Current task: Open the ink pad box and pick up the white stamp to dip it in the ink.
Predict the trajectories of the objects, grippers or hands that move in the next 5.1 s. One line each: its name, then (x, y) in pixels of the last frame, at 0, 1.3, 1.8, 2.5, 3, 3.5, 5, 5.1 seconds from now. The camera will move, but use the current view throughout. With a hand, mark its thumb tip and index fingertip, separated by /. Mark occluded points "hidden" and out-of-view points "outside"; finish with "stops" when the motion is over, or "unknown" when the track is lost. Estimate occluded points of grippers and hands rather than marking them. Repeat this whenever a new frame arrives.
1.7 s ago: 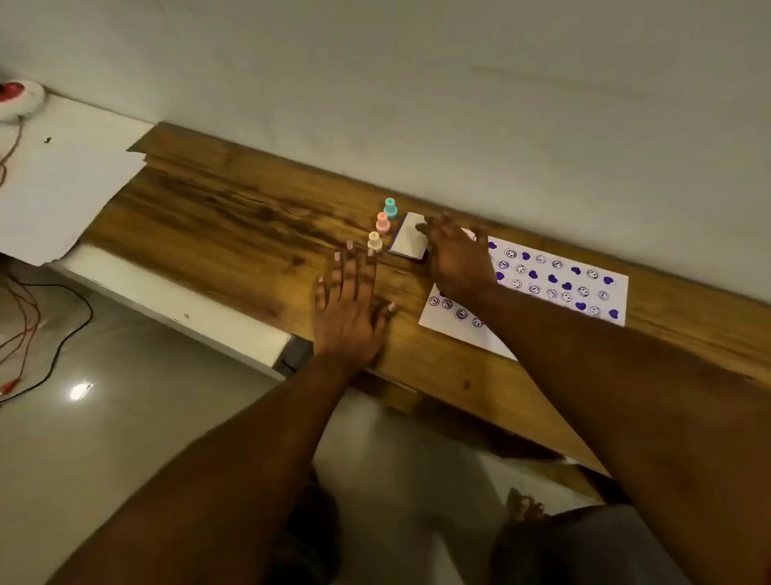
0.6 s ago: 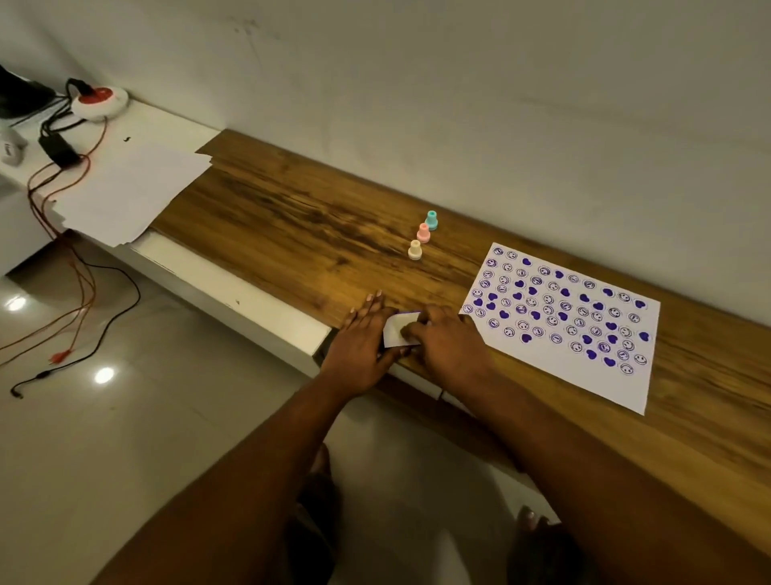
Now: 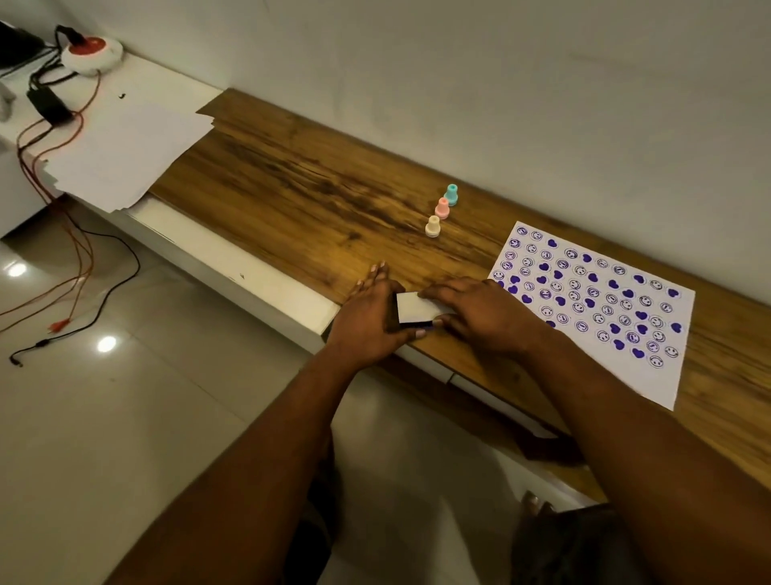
purple ink pad box with white lid: (418, 309) (428, 296) (427, 301) (427, 301) (427, 301) (427, 301) (420, 287) (420, 286)
white stamp: (432, 224) (432, 224) (428, 226) (419, 258) (422, 257) (438, 270) (424, 305) (424, 305)
white stamp cap: (431, 233) (431, 233) (424, 232) (408, 265) (398, 265) (384, 277) hidden hidden
left hand: (423, 330)/(400, 289) (426, 328)/(396, 260) (425, 328)/(387, 252) (415, 270)/(406, 249) (404, 270)/(396, 254) (386, 279)/(379, 263) (429, 324)/(416, 280) (429, 325)/(416, 279)
right hand: (435, 315)/(421, 288) (444, 255)/(444, 246) (428, 226)/(432, 220) (415, 256)/(415, 259) (420, 259)/(418, 251) (433, 270)/(433, 260) (424, 316)/(424, 288) (425, 317)/(424, 288)

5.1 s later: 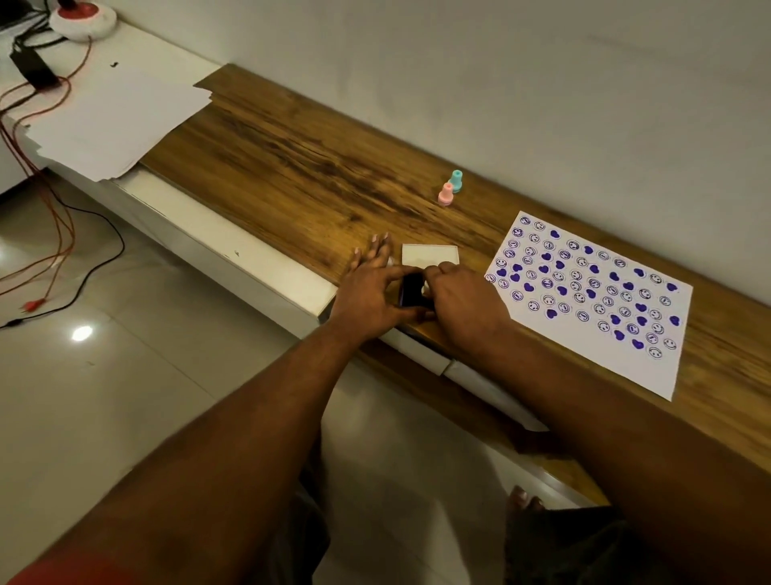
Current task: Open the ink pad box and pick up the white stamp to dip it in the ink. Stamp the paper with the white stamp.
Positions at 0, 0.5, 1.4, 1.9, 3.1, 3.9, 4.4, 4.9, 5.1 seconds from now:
purple ink pad box with white lid: (422, 270) (438, 281) (423, 287) stops
white stamp: (426, 288) (533, 262) (582, 315) (574, 317) (637, 272) (402, 245) (388, 256) stops
left hand: (432, 308)/(418, 262) (458, 307)/(438, 245) (574, 339)/(549, 282) (571, 339)/(546, 282) (576, 312)/(542, 246) (390, 272)/(372, 249) stops
right hand: (427, 301)/(427, 271) (531, 259)/(531, 255) (581, 319)/(580, 307) (574, 323)/(572, 310) (633, 267)/(630, 267) (401, 245)/(402, 237) (388, 255)/(387, 250) (391, 260)/(393, 247) (385, 254)/(390, 241)

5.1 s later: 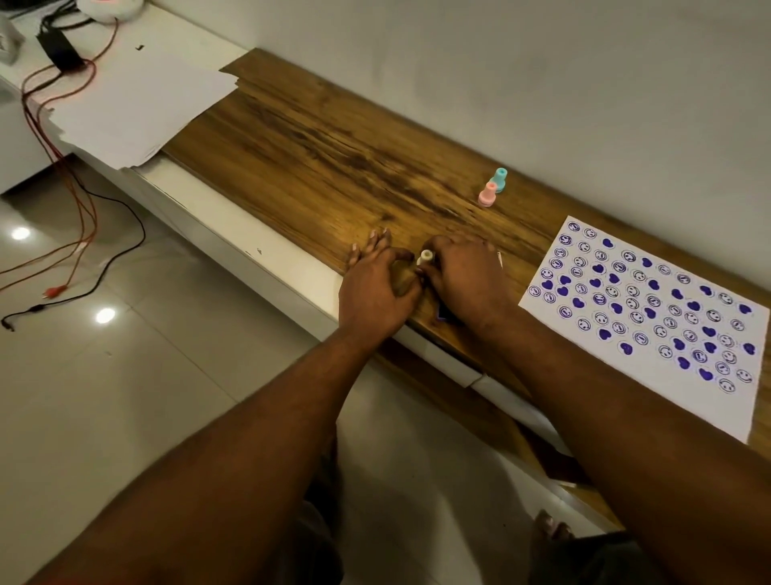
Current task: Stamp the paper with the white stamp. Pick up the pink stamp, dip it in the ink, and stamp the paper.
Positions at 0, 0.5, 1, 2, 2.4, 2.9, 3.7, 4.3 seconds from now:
purple ink pad box with white lid: (442, 312) (442, 312) (442, 312) (442, 312) (442, 312) (442, 312) (470, 287) (464, 279)
pink stamp: (487, 194) (488, 191) (502, 210) (468, 277) (479, 274) (484, 274) (495, 292) (472, 293)
pink stamp cap: (485, 201) (484, 197) (497, 216) (457, 284) (412, 279) (406, 283) hidden hidden
left hand: (420, 280)/(410, 258) (414, 273)/(401, 244) (407, 265)/(391, 233) (460, 293)/(457, 271) (421, 288)/(413, 266) (418, 287)/(399, 260) (484, 315)/(463, 271) (480, 312)/(465, 270)
right hand: (420, 259)/(426, 245) (482, 196)/(500, 176) (502, 210)/(506, 212) (473, 282)/(466, 273) (479, 278)/(479, 264) (485, 274)/(484, 264) (501, 295)/(498, 284) (478, 300)/(477, 279)

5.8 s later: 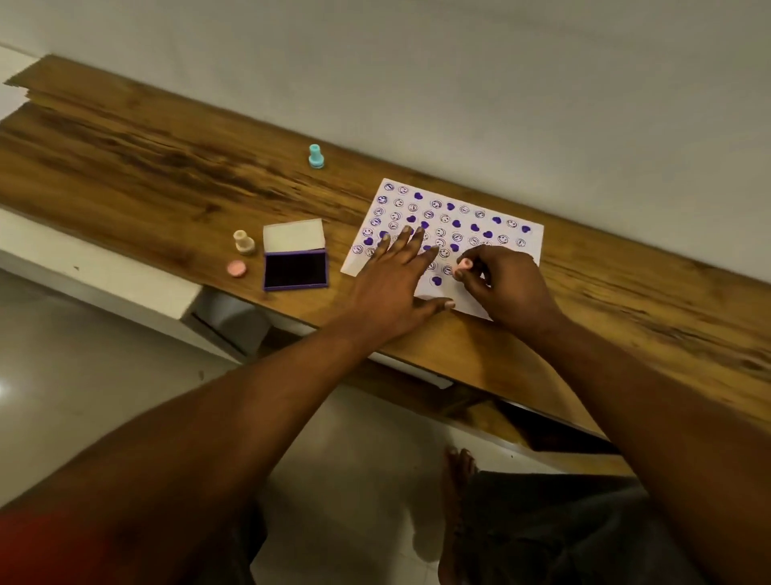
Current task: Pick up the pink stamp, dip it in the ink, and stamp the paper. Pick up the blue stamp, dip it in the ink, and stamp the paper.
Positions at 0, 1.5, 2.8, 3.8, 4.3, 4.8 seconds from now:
pink stamp: (463, 267) (454, 278) (298, 234) (229, 260) (231, 258) (217, 245)
pink stamp cap: (236, 268) (236, 268) (236, 268) (233, 268) (229, 267) (219, 255)
left hand: (454, 297)/(434, 239) (458, 299)/(435, 247) (225, 262)/(201, 255) (232, 270)/(224, 256) (228, 268)/(223, 253) (223, 251)/(208, 239)
right hand: (460, 269)/(461, 260) (453, 278)/(453, 271) (289, 233)/(292, 225) (224, 260)/(224, 253) (223, 258)/(226, 252) (260, 197)/(272, 183)

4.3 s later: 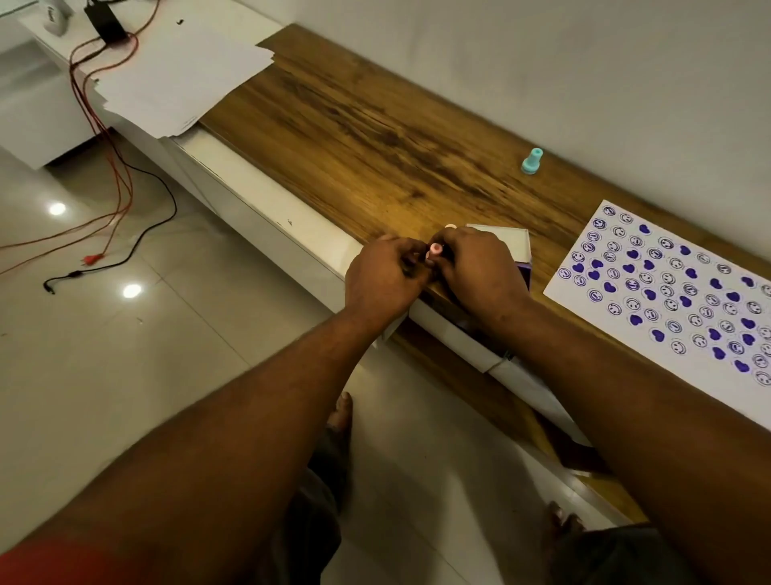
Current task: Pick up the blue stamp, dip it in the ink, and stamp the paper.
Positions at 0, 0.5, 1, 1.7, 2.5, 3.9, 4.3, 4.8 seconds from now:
purple ink pad box with white lid: (511, 247) (511, 247) (511, 247) (511, 247) (511, 247) (511, 247) (496, 257) (501, 266)
pink stamp: (435, 251) (425, 236) stops
blue stamp: (532, 160) (532, 160) (533, 156) (526, 180) (509, 266) (512, 266) (518, 265) (548, 197)
pink stamp cap: (430, 259) (424, 245) stops
blue stamp cap: (529, 169) (529, 169) (527, 165) (514, 187) (496, 272) (442, 269) hidden hidden
left hand: (435, 261)/(429, 244) (433, 243)/(418, 226) (427, 248)/(399, 223) (439, 229)/(419, 208) (505, 276)/(494, 250) (451, 273)/(436, 244) (509, 283)/(486, 232) (513, 291)/(492, 241)
right hand: (434, 250)/(433, 244) (504, 199)/(513, 186) (524, 167)/(543, 150) (519, 182)/(524, 178) (509, 266)/(521, 266) (503, 258)/(522, 267) (505, 260)/(528, 269) (541, 185)/(567, 207)

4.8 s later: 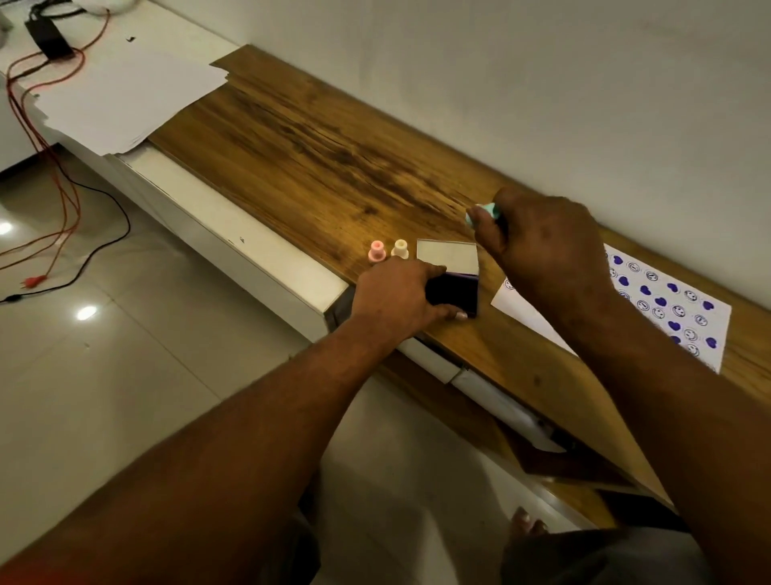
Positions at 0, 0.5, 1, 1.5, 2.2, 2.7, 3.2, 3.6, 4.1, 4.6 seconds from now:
purple ink pad box with white lid: (451, 279) (445, 261) (450, 277) (444, 271) stops
blue stamp: (484, 212) (491, 243) (498, 270) (671, 361) (695, 304) (740, 317) outside (702, 294) (518, 251) (415, 272)
left hand: (462, 302)/(442, 254) (438, 289)/(441, 264) (460, 303)/(446, 252) (632, 367)/(607, 306) (650, 380)/(606, 312) (641, 376)/(607, 313) (639, 377)/(606, 311) (635, 360)/(603, 298) (446, 286)/(426, 273) (404, 281)/(381, 264)
right hand: (475, 202)/(502, 222) (456, 302)/(463, 283) (485, 263)/(494, 287) (659, 352)/(683, 385) (698, 299)/(708, 329) (640, 359)/(642, 354) outside (721, 292)/(678, 308) (517, 258)/(522, 238) (422, 271)/(417, 252)

